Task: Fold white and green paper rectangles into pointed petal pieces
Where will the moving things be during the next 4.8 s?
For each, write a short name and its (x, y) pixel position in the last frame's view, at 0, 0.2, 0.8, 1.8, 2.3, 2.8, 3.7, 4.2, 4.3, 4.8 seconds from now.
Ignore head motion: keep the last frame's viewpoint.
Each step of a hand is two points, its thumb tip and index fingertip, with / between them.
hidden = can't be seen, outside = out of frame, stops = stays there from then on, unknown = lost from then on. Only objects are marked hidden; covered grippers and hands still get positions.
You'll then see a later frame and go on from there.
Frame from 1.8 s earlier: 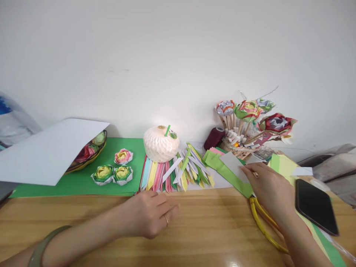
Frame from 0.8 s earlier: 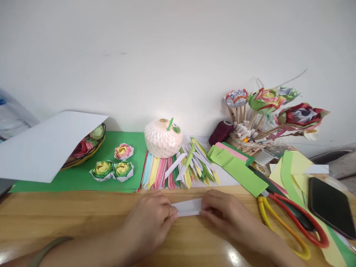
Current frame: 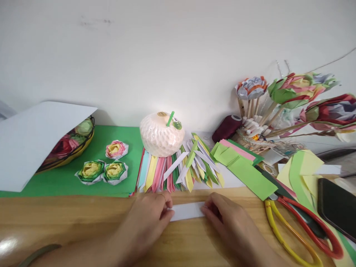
white paper rectangle: (187, 211) (187, 211) (187, 210) (192, 207) (199, 207) (202, 210) (203, 216) (206, 218) (206, 219) (209, 216)
left hand: (166, 208)/(168, 211) (165, 208)/(169, 210) (167, 204)/(170, 209) (170, 201)/(172, 205) (182, 210)/(178, 205) (183, 207)/(178, 208) (186, 212)/(182, 212) (186, 212)/(180, 215) (185, 212)/(180, 216) (179, 211)/(185, 215)
right hand: (206, 205)/(208, 213) (206, 205)/(207, 214) (206, 205)/(203, 204) (206, 209)/(204, 211) (217, 206)/(216, 213) (225, 207)/(228, 219) (232, 213)/(229, 220) (237, 218)/(231, 223) (238, 219)/(231, 224) (237, 212)/(231, 212)

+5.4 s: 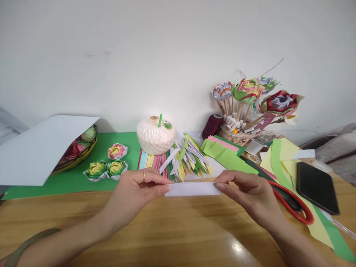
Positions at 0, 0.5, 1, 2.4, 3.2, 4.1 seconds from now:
white paper rectangle: (192, 189) (190, 187) (186, 202) (192, 200) (182, 202) (181, 202)
left hand: (170, 186)/(172, 186) (168, 187)/(174, 195) (170, 205)/(166, 213) (166, 206)/(186, 207) (152, 209)/(172, 210) (148, 211)/(172, 211)
right hand: (215, 182)/(217, 192) (215, 186)/(212, 193) (201, 197)/(200, 207) (202, 206)/(191, 196) (196, 236)/(190, 197) (195, 231)/(191, 193)

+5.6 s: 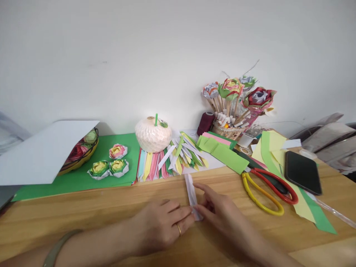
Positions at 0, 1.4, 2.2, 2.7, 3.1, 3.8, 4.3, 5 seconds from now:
white paper rectangle: (192, 197) (183, 187) (183, 183) (178, 188) (178, 187) (180, 187) (182, 188) (181, 190)
left hand: (186, 224)/(196, 216) (171, 203)/(175, 205) (167, 190)/(171, 192) (167, 190)/(169, 194) (166, 191)/(170, 193) (168, 206)/(172, 200) (165, 209)/(173, 199) (161, 206)/(169, 196)
right hand: (197, 206)/(189, 188) (182, 200)/(181, 205) (180, 191)/(181, 200) (180, 193)/(181, 202) (182, 193)/(180, 200) (182, 194)/(180, 200) (184, 200)/(174, 199) (182, 202)/(173, 200)

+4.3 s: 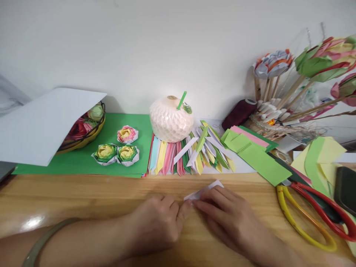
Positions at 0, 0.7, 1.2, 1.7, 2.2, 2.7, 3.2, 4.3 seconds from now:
white paper rectangle: (202, 193) (201, 195) (198, 198) (200, 217) (204, 217) stops
left hand: (179, 214)/(189, 203) (175, 209)/(185, 199) (178, 205)/(182, 195) (187, 198)/(186, 194) (184, 202)/(194, 193) stops
right hand: (205, 210)/(192, 205) (203, 213)/(190, 206) (204, 229)/(190, 223) (201, 205)/(197, 215) (202, 190)/(199, 188) (205, 199)/(195, 193) (205, 199)/(196, 196) (208, 202)/(199, 198)

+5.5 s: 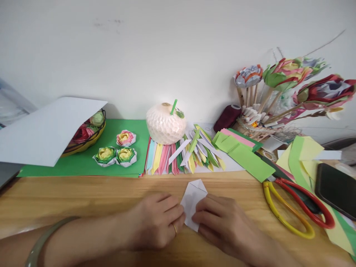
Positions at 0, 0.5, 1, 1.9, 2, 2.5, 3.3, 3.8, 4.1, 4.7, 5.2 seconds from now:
white paper rectangle: (193, 204) (195, 196) (196, 193) (195, 192) (195, 191) (195, 199) (201, 213) (201, 215) stops
left hand: (184, 219)/(182, 218) (182, 215)/(180, 217) (181, 215)/(181, 217) (184, 213)/(185, 209) (185, 212)/(185, 209) (182, 208)/(184, 203) (181, 208)/(190, 199) (181, 203)/(189, 196) stops
right hand: (198, 220)/(195, 226) (196, 211)/(197, 218) (196, 205)/(199, 217) (199, 202)/(199, 208) (199, 204)/(196, 209) (198, 222)/(185, 218) (200, 195)/(198, 195) (200, 189)/(198, 195) (200, 195)/(193, 195) (199, 201)/(193, 201) (202, 199)/(191, 194)

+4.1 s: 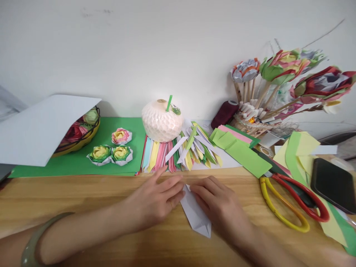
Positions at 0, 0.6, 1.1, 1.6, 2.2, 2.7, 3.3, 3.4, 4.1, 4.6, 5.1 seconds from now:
white paper rectangle: (196, 212) (194, 213) (195, 213) (191, 198) (189, 194) (187, 188) (187, 185) stops
left hand: (178, 199)/(185, 191) (177, 200)/(186, 193) (177, 201)/(186, 193) (174, 194)/(178, 190) (177, 202)/(176, 205) (174, 195)/(175, 199) (174, 189)/(175, 194) (174, 188)/(174, 194) (170, 186)/(172, 192) (173, 185)/(174, 191) (178, 193)/(183, 191)
right hand: (196, 191)/(190, 192) (196, 198)/(190, 198) (199, 196)/(187, 191) (218, 188)/(210, 192) (207, 197)/(205, 203) (204, 195)/(199, 198) (200, 190)/(202, 198) (200, 188)/(201, 197) (199, 187)/(202, 195) (200, 188)/(201, 193) (207, 200)/(192, 194)

